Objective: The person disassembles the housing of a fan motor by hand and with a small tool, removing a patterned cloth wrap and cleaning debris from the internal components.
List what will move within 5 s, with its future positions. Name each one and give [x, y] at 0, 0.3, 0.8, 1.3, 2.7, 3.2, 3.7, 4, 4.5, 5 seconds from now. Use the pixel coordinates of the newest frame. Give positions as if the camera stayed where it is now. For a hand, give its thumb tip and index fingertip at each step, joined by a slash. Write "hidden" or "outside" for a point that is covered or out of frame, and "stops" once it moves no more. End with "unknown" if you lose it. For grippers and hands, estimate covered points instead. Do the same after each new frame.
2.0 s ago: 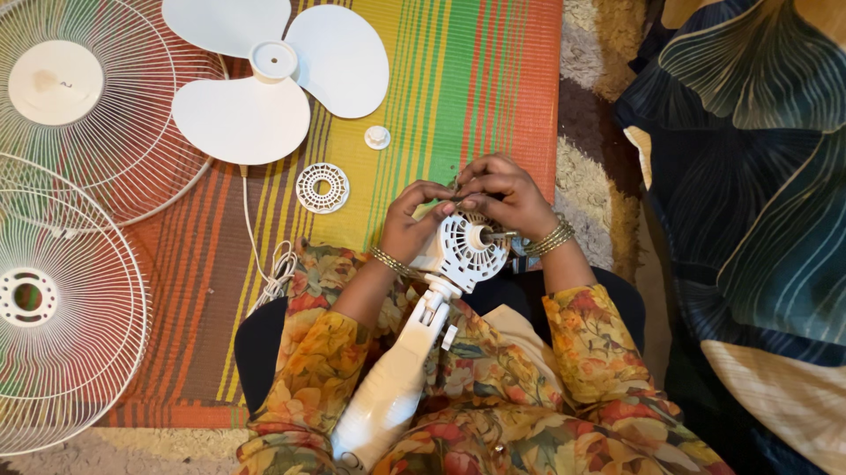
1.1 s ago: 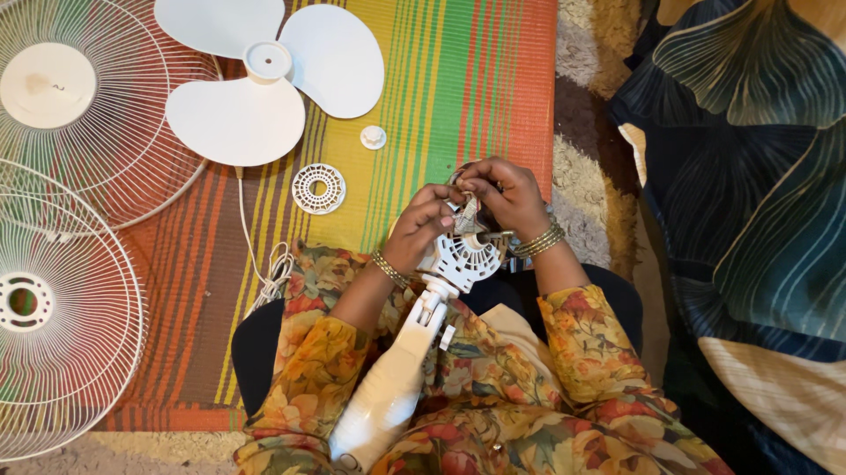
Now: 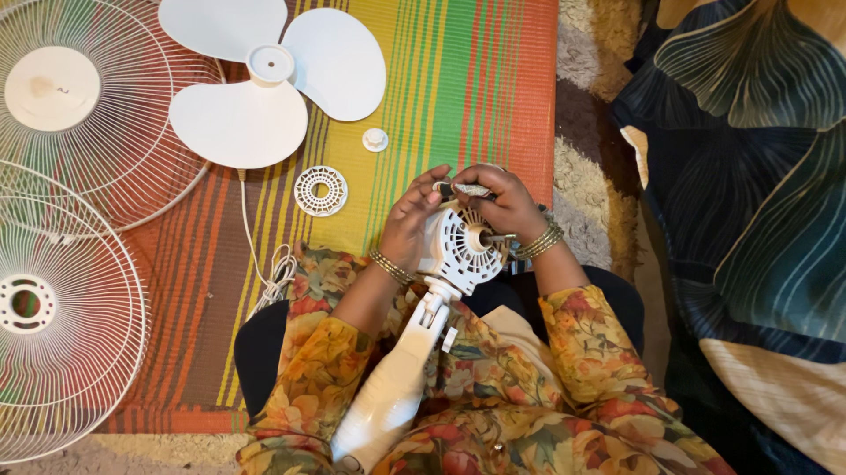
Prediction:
striped patterned cloth: [473, 194] [473, 191] [474, 198] [489, 198] [487, 199] [491, 198] [482, 208] stops
small thin metal tool: [446, 190] [451, 189] [453, 198] [465, 189] [470, 202] [473, 202] hidden hidden hidden hidden
left hand: [437, 195]/[444, 195] [451, 206]/[441, 174] [451, 204]/[443, 204] [439, 199]/[446, 195] [456, 231]/[456, 197] [460, 241]/[462, 194] stops
right hand: [461, 197]/[457, 185] [463, 191]/[460, 181] [456, 213]/[450, 188] [485, 205]/[471, 193] [471, 214]/[473, 197] [478, 210]/[480, 195] [466, 225]/[463, 212] stops

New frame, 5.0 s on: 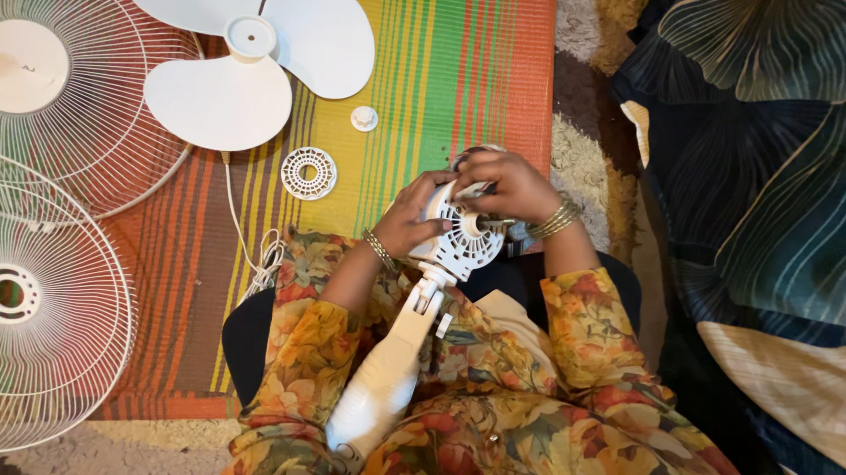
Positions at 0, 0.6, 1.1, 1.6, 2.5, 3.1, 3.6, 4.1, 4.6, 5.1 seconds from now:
white fan motor and stand body: [423, 298] [407, 294] [401, 293] [402, 292] [402, 291] [403, 290] [400, 290] [402, 290] [399, 296] [385, 293]
striped patterned cloth: [476, 191] [490, 222] [492, 220] [488, 225] [488, 226] [487, 226] [485, 209] [479, 238] [525, 248] [654, 302]
left hand: [452, 225]/[453, 173] [408, 212]/[414, 167] [398, 205]/[409, 168] [400, 205]/[411, 165] [399, 205]/[419, 162] [399, 206]/[420, 163] [396, 206]/[419, 162] [395, 210]/[405, 170] [424, 274]/[373, 210] [402, 309]/[387, 252]
right hand: [462, 205]/[456, 191] [463, 176]/[468, 169] [471, 173]/[471, 168] [463, 174]/[461, 166] [460, 175]/[461, 170] [458, 171]/[463, 165] [480, 161]/[485, 160] [462, 175]/[465, 174] [458, 233]/[463, 208] outside

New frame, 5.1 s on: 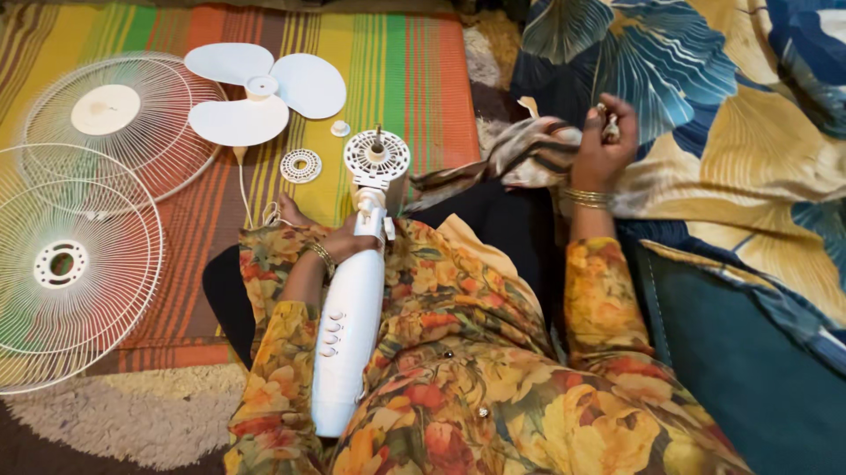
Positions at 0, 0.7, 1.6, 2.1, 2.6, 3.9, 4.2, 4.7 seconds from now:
white fan motor and stand body: [366, 237] [354, 249] [367, 238] [358, 237] [341, 246] [360, 231] [360, 226] [368, 228]
striped patterned cloth: [516, 156] [564, 156] [641, 205] [670, 234] [679, 209] [640, 216] [609, 150] [573, 147]
left hand: [378, 245]/[368, 213] [360, 294]/[326, 252] [321, 225]/[271, 213] [369, 255]/[348, 237] [355, 255]/[341, 246] [373, 260]/[336, 226] [373, 260]/[336, 228] [378, 243]/[346, 223]
right hand: [594, 109]/[603, 98] [565, 178]/[572, 169] [631, 167]/[637, 162] [693, 175]/[692, 174] [640, 190]/[647, 194] [588, 181]/[593, 191] [590, 137]/[603, 144] [523, 54]/[527, 48]

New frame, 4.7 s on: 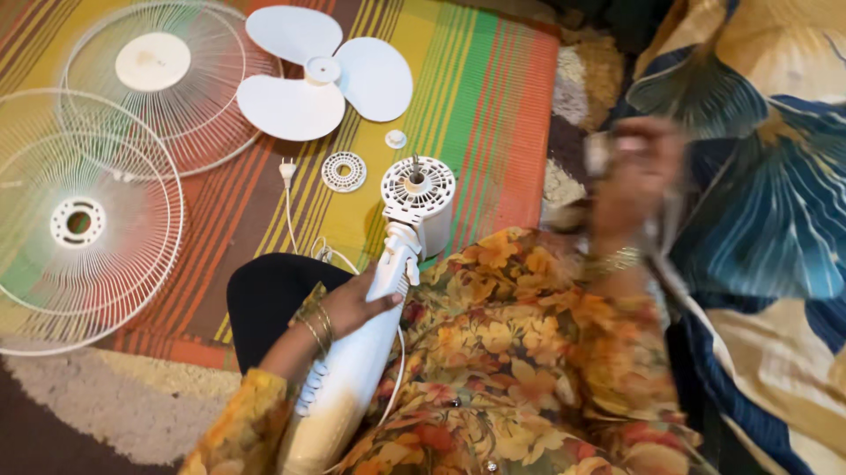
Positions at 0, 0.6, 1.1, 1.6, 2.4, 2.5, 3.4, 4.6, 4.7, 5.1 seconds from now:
white fan motor and stand body: [393, 273] [395, 271] [400, 266] [401, 259] [404, 258] [406, 261] [407, 262] [408, 260] stops
striped patterned cloth: [661, 264] [586, 264] [547, 238] [565, 246] [565, 246] [563, 245] [559, 251] [552, 246] [551, 247] [556, 241]
small thin metal tool: hidden [463, 193] [416, 205] [423, 209] [434, 214] hidden hidden hidden hidden [419, 207]
left hand: [400, 296]/[370, 257] [410, 217]/[391, 175] [422, 238]/[404, 174] [419, 233]/[407, 174] [419, 233]/[409, 179] [425, 241]/[412, 178] [423, 240]/[414, 181] [426, 239]/[416, 180] [427, 240]/[417, 181] [421, 226]/[414, 179]
right hand: [628, 134]/[635, 128] [468, 193]/[467, 187] [434, 210]/[424, 202] [448, 216]/[441, 211] [442, 217]/[437, 212] [431, 217]/[429, 213] [428, 221]/[431, 218] [425, 218]/[419, 208] [423, 212]/[415, 200] [438, 208]/[429, 201]

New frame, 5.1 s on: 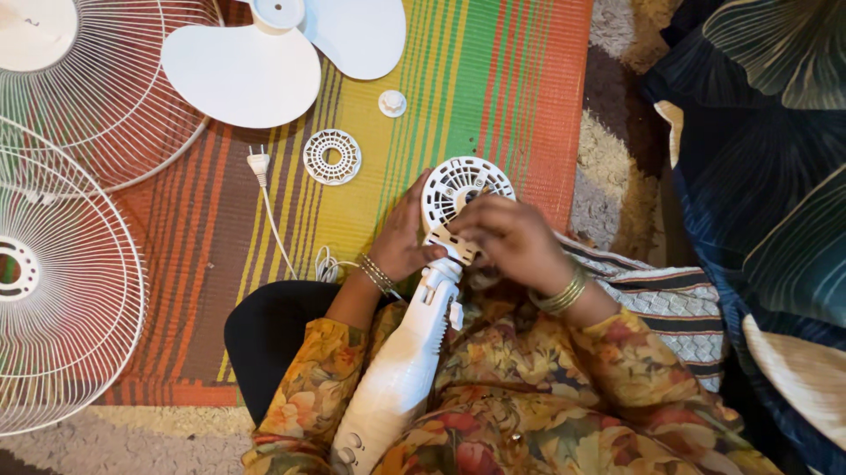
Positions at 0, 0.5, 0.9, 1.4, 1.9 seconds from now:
striped patterned cloth: [641, 303] [651, 305] [642, 303] [658, 312] [636, 297]
small thin metal tool: [443, 237] [450, 234] [451, 231] [424, 240] [448, 224]
left hand: [445, 253]/[425, 169] [465, 256]/[439, 206] [453, 237]/[444, 230] [408, 225]/[411, 226] [435, 221]/[432, 223]
right hand: [469, 237]/[456, 229] [471, 226]/[462, 218] [463, 231]/[456, 217] [459, 289]/[454, 260] [460, 265]/[456, 219]

